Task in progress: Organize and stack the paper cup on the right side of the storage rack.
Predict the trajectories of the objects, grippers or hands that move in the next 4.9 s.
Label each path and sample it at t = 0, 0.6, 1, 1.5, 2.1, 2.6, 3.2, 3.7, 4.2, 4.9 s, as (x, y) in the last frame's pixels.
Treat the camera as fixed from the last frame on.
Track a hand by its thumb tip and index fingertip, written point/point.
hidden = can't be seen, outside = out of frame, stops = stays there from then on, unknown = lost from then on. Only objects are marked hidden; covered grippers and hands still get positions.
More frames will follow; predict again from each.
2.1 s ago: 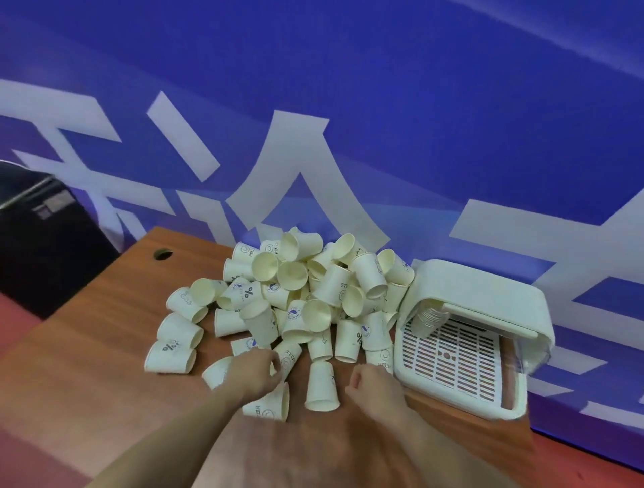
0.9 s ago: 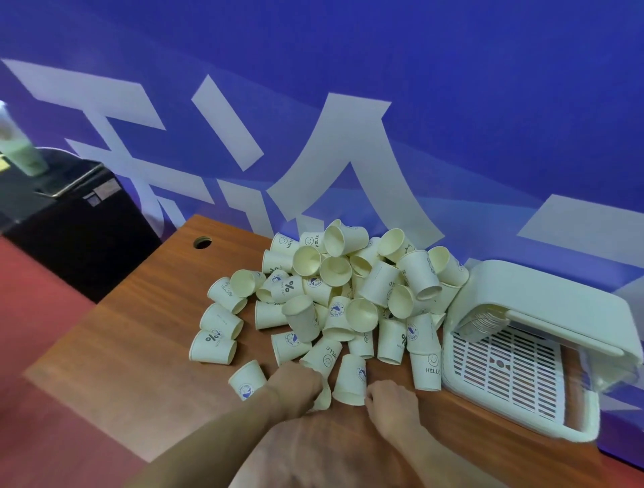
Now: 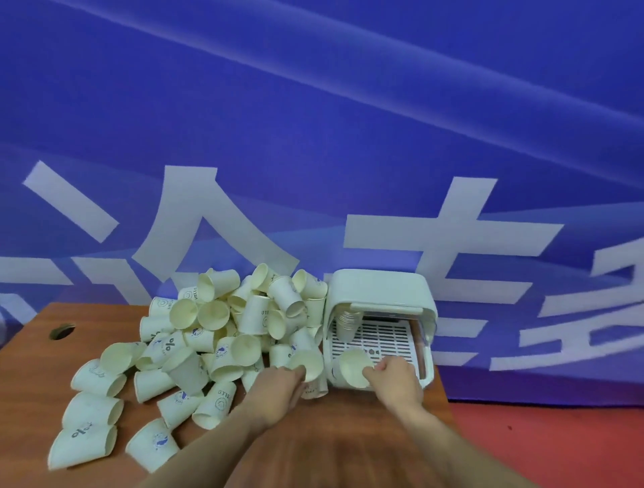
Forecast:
white paper cup: (306, 365) (351, 333) (350, 344) (349, 348) (341, 352) (341, 352) hidden hidden hidden hidden
white paper cup: (352, 367) (398, 338) (394, 347) (381, 344) (351, 348) (343, 353) stops
left hand: (308, 379)/(297, 380) (349, 343)/(341, 346) (347, 356)/(339, 360) (350, 361)/(342, 355) (303, 363)/(295, 367) (303, 368)/(294, 372) (260, 364)/(254, 358) (183, 366)/(179, 354) (176, 363)/(175, 357) (187, 364)/(187, 369)
right hand: (371, 374)/(376, 382) (418, 345)/(421, 356) (414, 352)/(415, 364) (397, 345)/(399, 355) (363, 349)/(367, 357) (360, 348)/(367, 360) (319, 353)/(331, 363) (271, 358)/(279, 364) (256, 351)/(266, 356) (271, 357)/(273, 363)

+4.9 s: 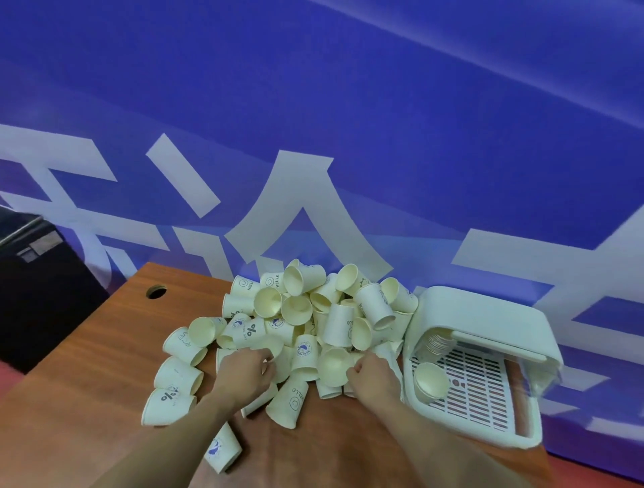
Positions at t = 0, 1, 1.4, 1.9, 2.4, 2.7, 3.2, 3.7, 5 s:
white paper cup: (276, 357) (399, 359) (446, 360) (440, 374) (433, 385) (433, 385) hidden hidden hidden
white paper cup: (335, 366) (454, 391) (509, 391) (504, 394) (466, 376) (441, 376) (429, 377) (431, 385) (431, 385)
left hand: (272, 360)/(270, 363) (401, 373)/(395, 371) (449, 375)/(437, 377) (441, 383)/(430, 381) (426, 370)/(417, 360) (390, 364)/(382, 354) (367, 354)/(361, 344) (340, 334)/(333, 322) (303, 278)/(297, 286)
right hand: (356, 372)/(361, 380) (490, 414)/(503, 428) (537, 409)/(548, 427) (533, 411)/(543, 424) (498, 395)/(502, 407) (470, 389)/(471, 400) (456, 389)/(458, 398) (408, 351)/(422, 361) (372, 278)/(363, 282)

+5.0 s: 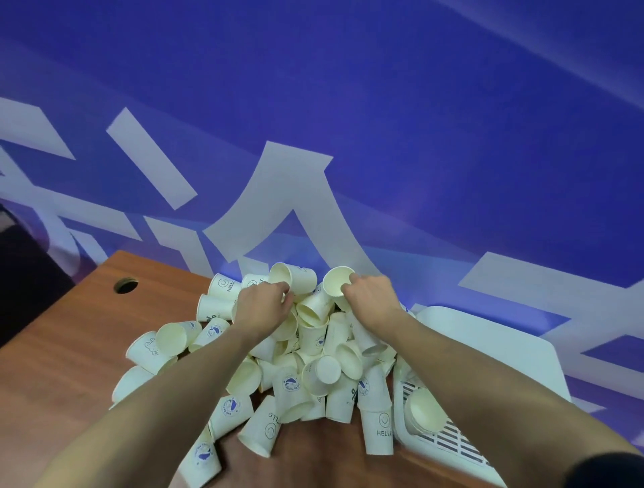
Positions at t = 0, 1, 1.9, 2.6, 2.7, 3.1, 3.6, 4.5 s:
white paper cup: (293, 279) (407, 376) (445, 406) (440, 424) (440, 424) (440, 424) hidden hidden
white paper cup: (339, 283) (454, 381) (494, 424) (482, 408) (470, 407) (440, 398) (425, 398) hidden
left hand: (289, 290)/(282, 299) (392, 394)/(379, 398) (434, 418)/(422, 414) (419, 401)/(405, 385) (412, 402)/(400, 386) (388, 397)/(376, 382) (377, 391)/(365, 378) (301, 367)/(291, 355)
right hand: (368, 297)/(357, 301) (476, 441)/(486, 445) (517, 443)/(509, 439) (500, 437)/(495, 436) (491, 439)/(490, 442) (460, 458)/(468, 460) (447, 432)/(444, 431) (391, 383)/(389, 374)

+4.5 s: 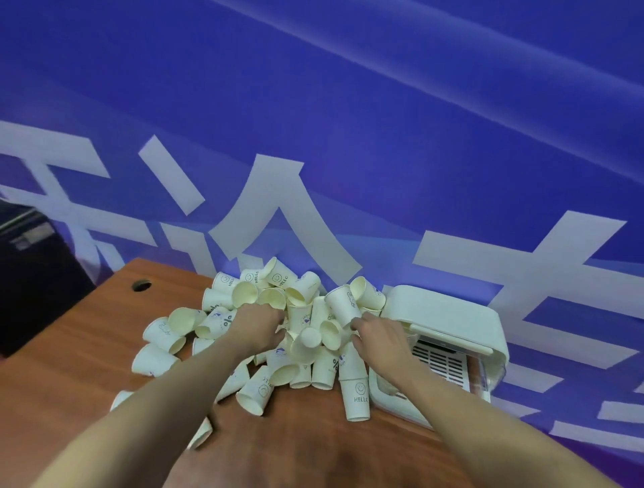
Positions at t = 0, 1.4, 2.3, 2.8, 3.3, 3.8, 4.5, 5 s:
white paper cup: (272, 299) (269, 286) (351, 325) (403, 351) (403, 357) (395, 366) (395, 366) hidden
white paper cup: (343, 305) (333, 298) (405, 350) (461, 385) (457, 379) (439, 365) (405, 356) (394, 362)
left hand: (286, 325)/(278, 318) (263, 304)/(262, 307) (349, 335)/(335, 337) (403, 363)/(387, 362) (397, 365)/(386, 366) (389, 357)/(377, 349) (352, 350)/(340, 343) (343, 344)/(331, 339)
right hand: (354, 331)/(354, 327) (342, 293)/(342, 294) (411, 355)/(416, 355) (470, 388)/(474, 388) (465, 379)/(470, 381) (444, 370)/(448, 374) (415, 372)/(414, 373) (403, 365)/(406, 367)

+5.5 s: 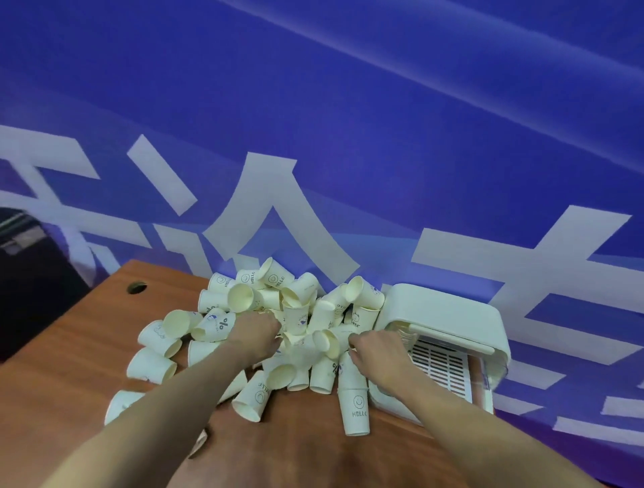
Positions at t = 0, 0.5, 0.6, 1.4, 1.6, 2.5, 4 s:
white paper cup: (243, 298) (243, 298) (243, 298) (242, 287) (248, 282) (379, 334) (399, 363)
white paper cup: (300, 290) (300, 290) (300, 290) (297, 285) (302, 285) (429, 359) (425, 353)
left hand: (280, 334)/(270, 331) (240, 309)/(232, 309) (243, 306)/(234, 307) (239, 300)/(234, 307) (248, 292)/(242, 299) (376, 345)/(361, 346) (379, 355)/(370, 343)
right hand: (352, 345)/(358, 347) (318, 309)/(310, 309) (314, 305)/(306, 304) (317, 288)/(308, 292) (330, 306)/(316, 300) (443, 429)/(442, 412) (437, 418)/(440, 405)

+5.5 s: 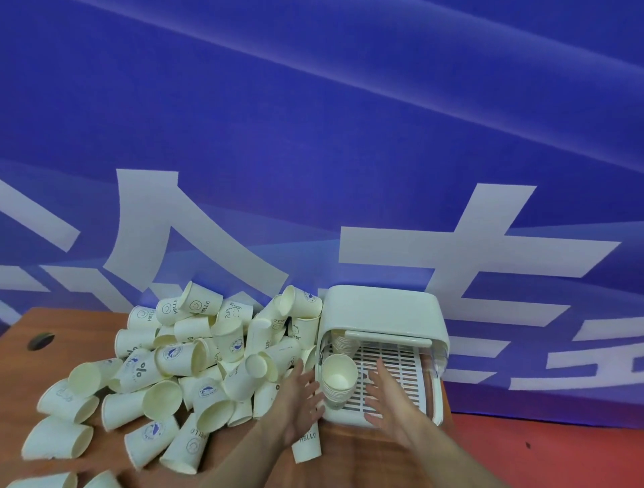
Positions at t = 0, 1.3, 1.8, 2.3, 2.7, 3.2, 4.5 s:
white paper cup: (162, 399) (162, 399) (162, 399) (162, 399) (162, 399) (164, 399) (330, 392)
white paper cup with blue logo: (211, 403) (211, 403) (211, 403) (211, 403) (211, 403) (213, 411) (382, 395)
left hand: (303, 360)/(317, 371) (304, 369)/(302, 366) (218, 439)/(210, 405) (131, 438)/(125, 424) (123, 418)/(119, 424) (140, 398)/(137, 404) (307, 401)/(304, 410)
right hand: (376, 360)/(368, 374) (357, 393)/(357, 403) (272, 427)/(275, 411) (215, 409)/(218, 396) (217, 398)/(214, 399) (244, 419)/(225, 401) (407, 408)/(415, 416)

